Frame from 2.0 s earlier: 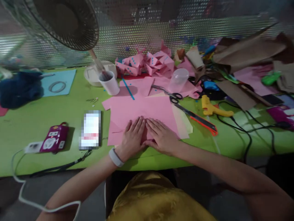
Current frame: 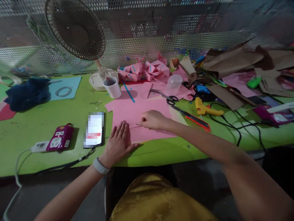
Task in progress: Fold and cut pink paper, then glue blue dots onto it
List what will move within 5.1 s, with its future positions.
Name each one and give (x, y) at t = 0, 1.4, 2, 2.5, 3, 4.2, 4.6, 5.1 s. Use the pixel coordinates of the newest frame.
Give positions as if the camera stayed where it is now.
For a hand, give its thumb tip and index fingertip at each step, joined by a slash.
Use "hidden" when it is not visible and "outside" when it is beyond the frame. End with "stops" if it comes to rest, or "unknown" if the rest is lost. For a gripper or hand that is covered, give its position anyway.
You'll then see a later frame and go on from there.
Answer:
folded pink paper triangle: (140, 131) (147, 128) (142, 130) (141, 127) (145, 114) (146, 116) (145, 118) (146, 119)
left hand: (138, 146)/(130, 123) (149, 123)/(141, 131) (130, 129)/(119, 136) (137, 117)/(131, 126) (142, 110)/(137, 116) (144, 117)/(144, 118) (146, 118)/(142, 121) (149, 120)/(144, 125)
right hand: (137, 125)/(146, 127) (148, 127)/(158, 127) (149, 127)/(159, 127) (149, 122)/(152, 122) (153, 115)/(146, 111) (151, 124)/(144, 123) (152, 125)/(144, 125) (152, 127)/(145, 126)

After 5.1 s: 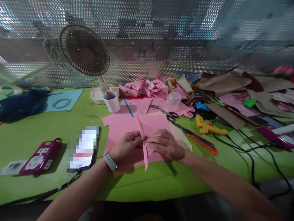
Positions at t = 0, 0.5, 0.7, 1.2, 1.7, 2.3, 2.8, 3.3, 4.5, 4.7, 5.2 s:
folded pink paper triangle: (145, 137) (147, 133) (148, 131) (148, 130) (148, 129) (148, 128) (147, 128) (147, 130) (147, 130) (148, 130) (144, 129)
left hand: (148, 138)/(142, 143) (149, 140)/(150, 138) (146, 138)/(149, 137) (149, 138)/(149, 142) (148, 137)/(148, 137) (146, 134)/(145, 134) (145, 134)/(140, 129) (144, 134)/(143, 132) (146, 137)/(142, 134) (146, 137)/(142, 133) (145, 135)/(141, 133)
right hand: (152, 147)/(143, 145) (150, 138)/(148, 133) (150, 135)/(150, 127) (152, 134)/(149, 129) (152, 135)/(149, 129) (153, 131)/(155, 118) (152, 135)/(151, 125) (151, 138)/(149, 127) (150, 138)/(152, 124) (150, 139)/(152, 123) (152, 134)/(153, 121)

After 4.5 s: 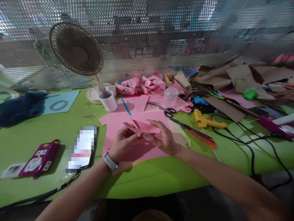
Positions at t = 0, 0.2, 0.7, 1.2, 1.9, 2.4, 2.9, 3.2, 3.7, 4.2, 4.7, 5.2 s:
folded pink paper triangle: (143, 127) (144, 127) (140, 126) (139, 127) (140, 127) (139, 127) (138, 127) (137, 126) (137, 126) (136, 125) (136, 129) (133, 130)
left hand: (142, 134)/(139, 132) (142, 134)/(138, 130) (141, 133)/(137, 130) (141, 132)/(136, 133) (145, 135)/(140, 130) (144, 134)/(140, 129) (145, 133)/(139, 128) (143, 132)/(139, 126) (143, 132)/(138, 127) (142, 132)/(138, 127) (145, 134)/(138, 125) (145, 136)/(137, 122)
right hand: (147, 135)/(147, 121) (147, 136)/(148, 120) (148, 131)/(149, 118) (148, 130)/(147, 120) (148, 130)/(147, 119) (145, 132)/(148, 131) (145, 131)/(148, 131) (148, 128)/(148, 129) (147, 127)/(148, 129) (149, 125)/(150, 128) (144, 132)/(151, 135) (143, 133)/(147, 137)

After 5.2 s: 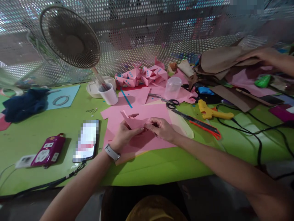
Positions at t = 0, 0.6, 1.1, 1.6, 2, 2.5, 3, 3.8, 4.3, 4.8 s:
folded pink paper triangle: (134, 123) (138, 119) (139, 117) (141, 122) (146, 117) (142, 107) (142, 108) (141, 109) (139, 110) (143, 114)
black-handled scissors: (167, 102) (167, 102) (167, 102) (167, 102) (167, 102) (167, 102) (167, 102) (165, 101) (175, 96) (154, 105)
left hand: (145, 128)/(138, 115) (142, 127)/(135, 116) (131, 115)/(135, 118) (138, 124)/(137, 121) (140, 123)/(139, 118) (133, 117)/(132, 116) (133, 117)/(132, 115) stops
right hand: (144, 125)/(149, 129) (147, 121)/(152, 127) (149, 121)/(153, 125) (150, 124)/(148, 123) (151, 116)/(161, 124) (165, 93)/(164, 96) unknown

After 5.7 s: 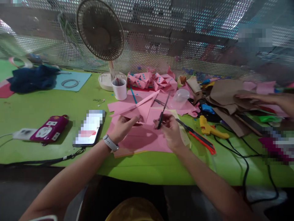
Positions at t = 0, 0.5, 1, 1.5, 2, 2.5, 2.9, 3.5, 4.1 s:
folded pink paper triangle: (142, 107) (134, 102) (136, 101) (136, 102) (136, 103) (137, 103) (137, 103) (138, 103) (139, 102)
black-handled scissors: (163, 113) (147, 126) stops
left hand: (142, 116)/(143, 120) (134, 109)/(135, 112) (134, 110)/(136, 112) (135, 111)/(137, 114) (136, 111)/(138, 114) (136, 111)/(137, 115) (136, 112)/(137, 114) (134, 109)/(134, 114) (134, 108)/(129, 113)
right hand: (154, 122)/(161, 118) (147, 133)/(149, 134) (145, 135)/(149, 135) (146, 135)/(149, 135) (145, 136)/(149, 136) (144, 136)/(150, 135) (144, 136)/(151, 136) (145, 136)/(150, 136) (146, 134)/(150, 135)

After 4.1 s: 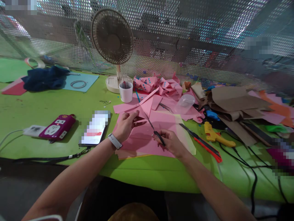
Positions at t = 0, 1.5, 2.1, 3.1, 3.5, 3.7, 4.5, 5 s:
folded pink paper triangle: (147, 105) (149, 108) (151, 109) (153, 110) (153, 112) (152, 111) (150, 112) (153, 130)
black-handled scissors: (153, 128) (153, 127) (154, 127) (154, 127) (154, 127) (154, 127) (177, 125) (180, 127)
left hand: (141, 111)/(136, 116) (144, 113)/(137, 119) (145, 114)/(140, 121) (146, 116)/(142, 124) (146, 116)/(141, 122) (146, 115)/(141, 122) (143, 114)/(142, 118) (148, 132)/(146, 136)
right hand: (152, 138)/(155, 138) (151, 137)/(155, 139) (151, 136)/(156, 139) (152, 135)/(155, 138) (152, 136)/(156, 139) (152, 134)/(156, 138) (178, 130)/(183, 132) (165, 135)/(158, 134)

